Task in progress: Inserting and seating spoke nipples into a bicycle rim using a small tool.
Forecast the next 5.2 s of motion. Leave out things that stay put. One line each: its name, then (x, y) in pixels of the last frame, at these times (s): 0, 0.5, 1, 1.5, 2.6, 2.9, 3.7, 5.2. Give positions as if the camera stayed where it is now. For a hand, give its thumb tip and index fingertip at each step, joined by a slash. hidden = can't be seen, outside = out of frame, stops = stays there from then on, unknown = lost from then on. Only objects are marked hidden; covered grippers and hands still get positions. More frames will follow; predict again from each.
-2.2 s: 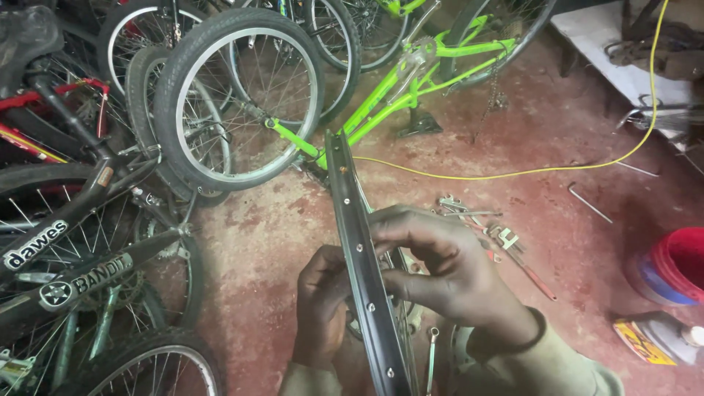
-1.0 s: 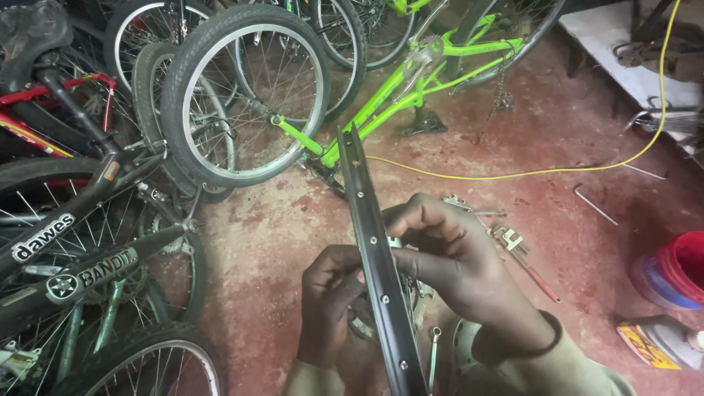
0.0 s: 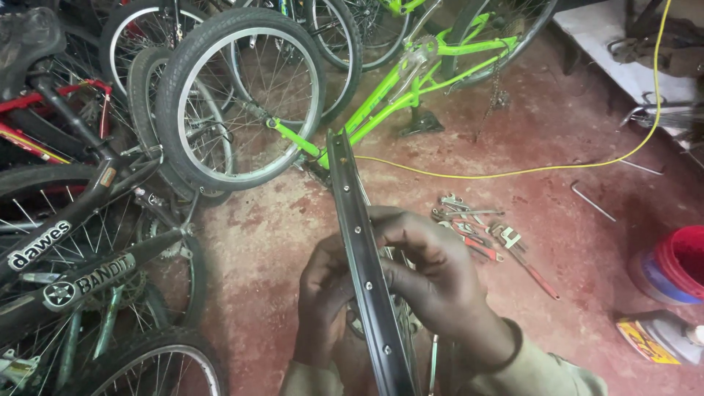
left hand: (363, 271)/(358, 240) (364, 273)/(362, 249) (374, 296)/(364, 268) (372, 291)/(381, 238) (375, 307)/(378, 261) (362, 303)/(362, 279) (341, 290)/(373, 230) (347, 291)/(366, 250)
right hand: (374, 264)/(370, 256) (374, 272)/(383, 268) (380, 264)/(381, 235) (382, 269)/(386, 241) (355, 292)/(380, 273) (352, 279)/(373, 259) (362, 263)/(367, 260) (375, 271)/(378, 262)

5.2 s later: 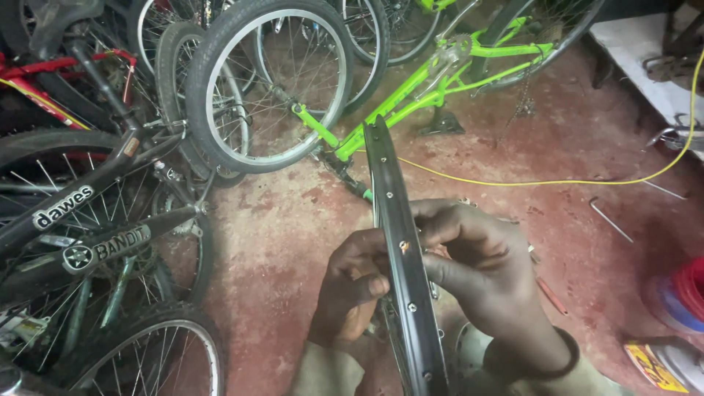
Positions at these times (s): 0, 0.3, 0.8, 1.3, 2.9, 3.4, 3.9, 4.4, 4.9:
small silver spoke wrench: hidden hidden hidden hidden (415, 240) (424, 246) (425, 242) (421, 238) (431, 255)
left hand: (382, 282)/(400, 243) (384, 281)/(394, 238) (389, 276)/(390, 240) (382, 274)/(387, 239) (421, 278)/(403, 208) (415, 274)/(415, 264) (429, 272)/(425, 273) (419, 269)/(409, 278) (417, 276)/(419, 273)
right hand: (419, 264)/(422, 256) (409, 263)/(423, 264) (435, 275)/(425, 245) (422, 278)/(417, 241) (412, 249)/(408, 226) (413, 247)/(406, 236) (420, 251)/(407, 240) (412, 244)/(402, 237) (416, 269)/(436, 259)

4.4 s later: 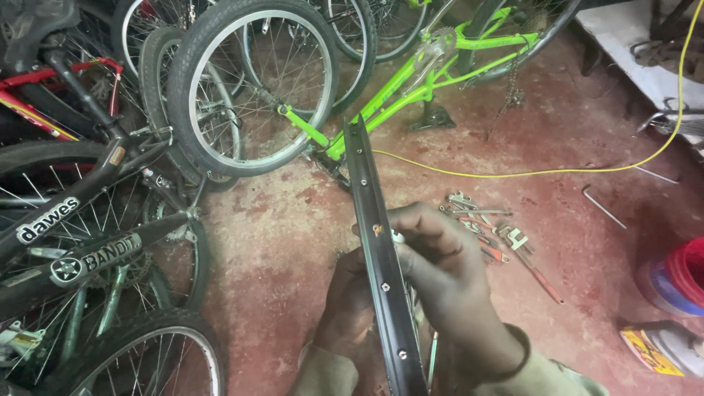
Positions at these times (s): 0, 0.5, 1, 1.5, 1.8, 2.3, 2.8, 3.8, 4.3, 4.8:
black-rimmed bicycle wheel without tire: (383, 262) (389, 262) (391, 261) (392, 262) (396, 261) (394, 262) (390, 261) (396, 262) stops
small silver spoke wrench: (397, 236) (406, 253) (407, 254) (414, 208) (404, 227) hidden hidden (371, 263) (381, 291) (385, 315)
left hand: (402, 267)/(392, 276) (400, 274)/(402, 271) (400, 277)/(401, 278) (357, 260)/(366, 242) (370, 262)/(378, 245) (368, 262)/(374, 252) (362, 263)/(369, 255) (383, 274)/(367, 263) (390, 277)/(378, 272) (390, 290)/(374, 281)
right hand: (388, 243)/(379, 237) (392, 268)/(411, 257) (402, 276)/(403, 262) (408, 222)/(406, 225) (398, 242)/(390, 230) (381, 258)/(385, 256) (381, 260)/(383, 252) (378, 268)/(376, 261) (388, 288)/(373, 283) (401, 308)/(373, 307)

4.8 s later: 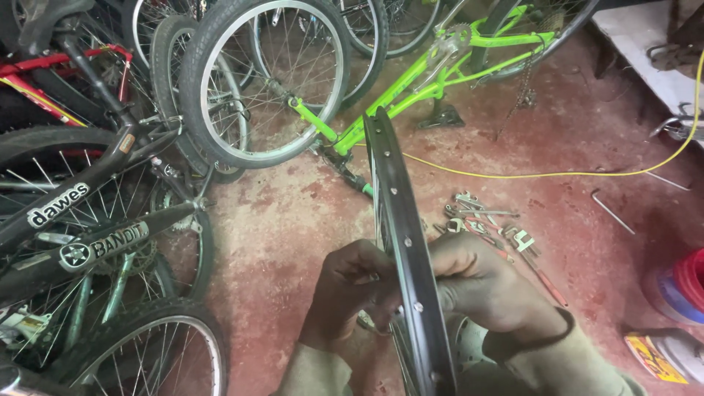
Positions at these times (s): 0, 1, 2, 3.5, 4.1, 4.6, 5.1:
small silver spoke wrench: (400, 311) (395, 282) (423, 221) hidden hidden hidden hidden
left hand: (401, 287)/(385, 277) (399, 282)/(379, 267) (388, 272)/(376, 262) (386, 266)/(383, 238) (391, 269)/(394, 248) (391, 271)/(401, 258) (394, 273)/(388, 275)
right hand: (419, 305)/(387, 303) (422, 268)/(392, 271) (431, 231)/(420, 224) (415, 266)/(418, 252) (386, 259)/(416, 236) (407, 258)/(416, 232) (417, 294)/(422, 250)

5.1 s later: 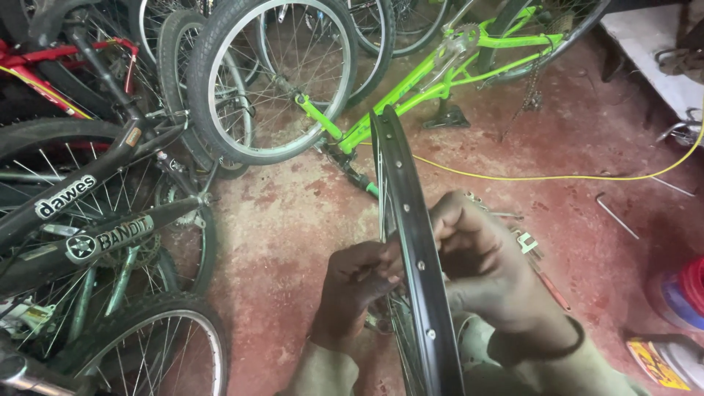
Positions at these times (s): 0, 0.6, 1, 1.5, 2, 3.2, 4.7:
left hand: (400, 271)/(394, 274) (394, 266)/(400, 258) (400, 270)/(396, 257) (388, 260)/(393, 234) (404, 280)/(398, 263) (406, 311)/(417, 252) (408, 300)/(407, 266)
right hand: (427, 293)/(432, 249) (419, 282)/(390, 245) (400, 270)/(402, 233) (436, 251)/(434, 205) (427, 278)/(420, 237) (426, 275)/(412, 242) (408, 268)/(404, 235)

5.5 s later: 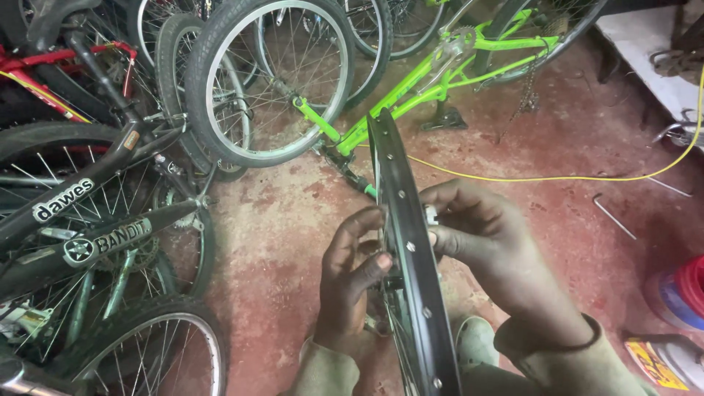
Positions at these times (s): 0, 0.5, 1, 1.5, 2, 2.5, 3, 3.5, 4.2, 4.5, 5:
left hand: (387, 257)/(385, 217) (391, 257)/(387, 251) (396, 261)/(386, 259) (399, 278)/(390, 270) (391, 258)/(385, 254) (389, 255)/(382, 246) (389, 253)/(382, 245) (389, 255)/(382, 249) (395, 277)/(390, 267) (401, 295)/(403, 279) (399, 308)/(421, 255)
right hand: (426, 237)/(420, 209) (414, 284)/(401, 262) (429, 299)/(398, 265) (456, 330)/(406, 290) (425, 296)/(409, 256) (400, 281)/(406, 243) (396, 273)/(407, 240) (392, 286)/(406, 254) (426, 259)/(414, 214) (412, 252)/(400, 209) (421, 274)/(403, 260)

